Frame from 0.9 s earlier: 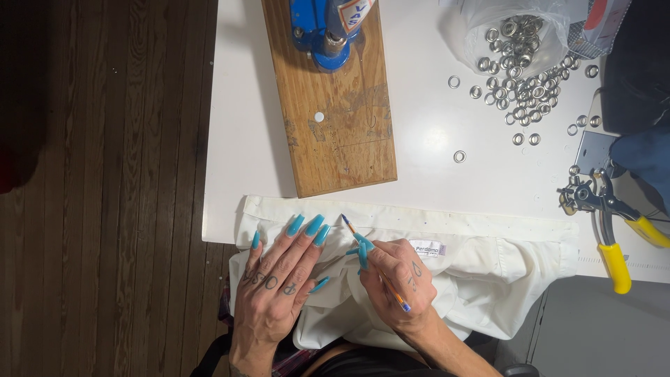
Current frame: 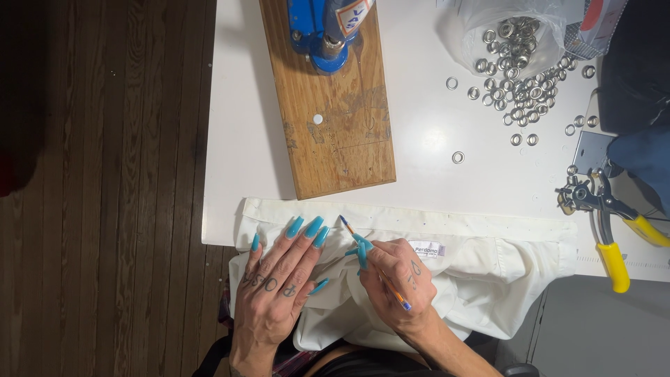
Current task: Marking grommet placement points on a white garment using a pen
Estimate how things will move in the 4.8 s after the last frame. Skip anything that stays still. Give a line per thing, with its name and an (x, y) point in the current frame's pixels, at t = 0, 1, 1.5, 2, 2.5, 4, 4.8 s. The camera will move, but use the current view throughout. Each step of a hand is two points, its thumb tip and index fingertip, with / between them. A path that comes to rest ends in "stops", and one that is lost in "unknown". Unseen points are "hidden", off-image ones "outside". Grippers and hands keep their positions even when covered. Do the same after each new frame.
orange and blue ballpoint pen: (375, 263) (344, 265) (349, 262) (346, 261) (344, 260) (311, 259) (309, 257)
left hand: (314, 285)/(318, 244) (281, 284)/(279, 246) (277, 285)/(277, 246) (276, 286)/(278, 246) (275, 286)/(278, 246) (269, 283)/(264, 248) (265, 287)/(263, 247)
right hand: (373, 257)/(389, 260) (339, 260)/(338, 256) (344, 258)/(344, 252) (341, 255)/(341, 252) (338, 254)/(339, 252) (307, 255)/(302, 249) (305, 254)/(299, 250)

